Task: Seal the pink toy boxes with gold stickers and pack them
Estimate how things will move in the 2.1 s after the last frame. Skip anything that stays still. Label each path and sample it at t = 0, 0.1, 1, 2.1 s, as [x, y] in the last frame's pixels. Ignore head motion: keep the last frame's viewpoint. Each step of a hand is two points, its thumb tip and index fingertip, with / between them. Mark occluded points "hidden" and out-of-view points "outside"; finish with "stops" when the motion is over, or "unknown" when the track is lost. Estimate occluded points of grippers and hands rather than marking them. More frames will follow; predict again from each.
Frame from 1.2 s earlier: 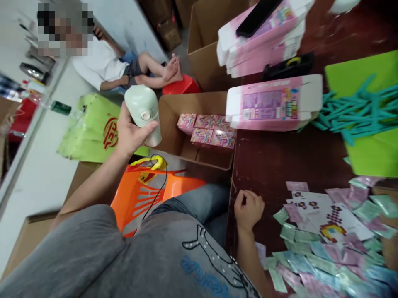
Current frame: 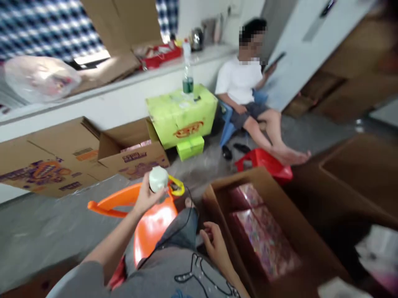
mint green thermos bottle: [158, 186] [161, 173] [142, 116] hidden
mint green thermos lid: [159, 175] [163, 166] [138, 106] [152, 83]
left hand: [167, 186]/[157, 173] [170, 174]/[163, 162] [148, 113]/[137, 112] [159, 91]/[155, 90]
right hand: [204, 230]/[203, 225] [193, 195]/[194, 183] [134, 109]/[133, 107] [153, 86]/[146, 82]

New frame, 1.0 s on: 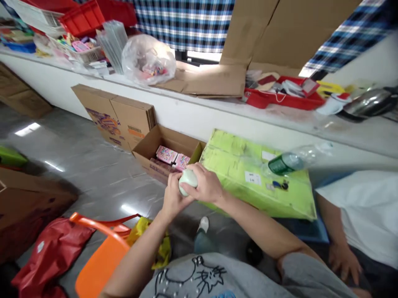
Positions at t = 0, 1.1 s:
mint green thermos lid: [189, 179] [240, 151]
left hand: [195, 191]/[184, 178] [240, 166]/[237, 156]
right hand: [179, 184]/[183, 170] [237, 158]/[232, 144]

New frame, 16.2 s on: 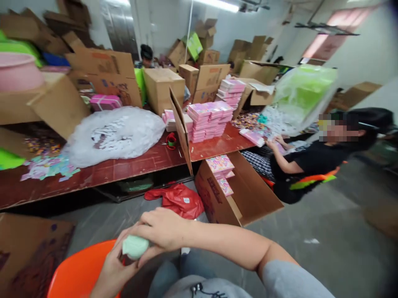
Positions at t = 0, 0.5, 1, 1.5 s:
mint green thermos bottle: [129, 255] [105, 234] [82, 215] [62, 198]
mint green thermos lid: [135, 246] [122, 204] [97, 168] [35, 177]
right hand: [137, 260]/[128, 237] [118, 220]/[112, 198] [89, 183]/[84, 170] [40, 176]/[19, 174]

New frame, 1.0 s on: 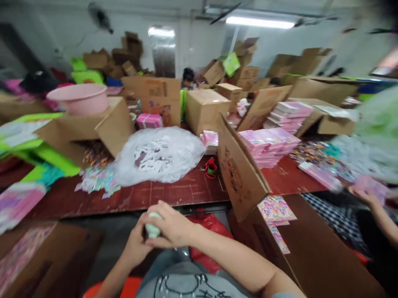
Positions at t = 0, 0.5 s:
mint green thermos bottle: outside [113, 267]
mint green thermos lid: [153, 223] [95, 247]
right hand: [144, 250]/[139, 225] [100, 242]/[81, 238]

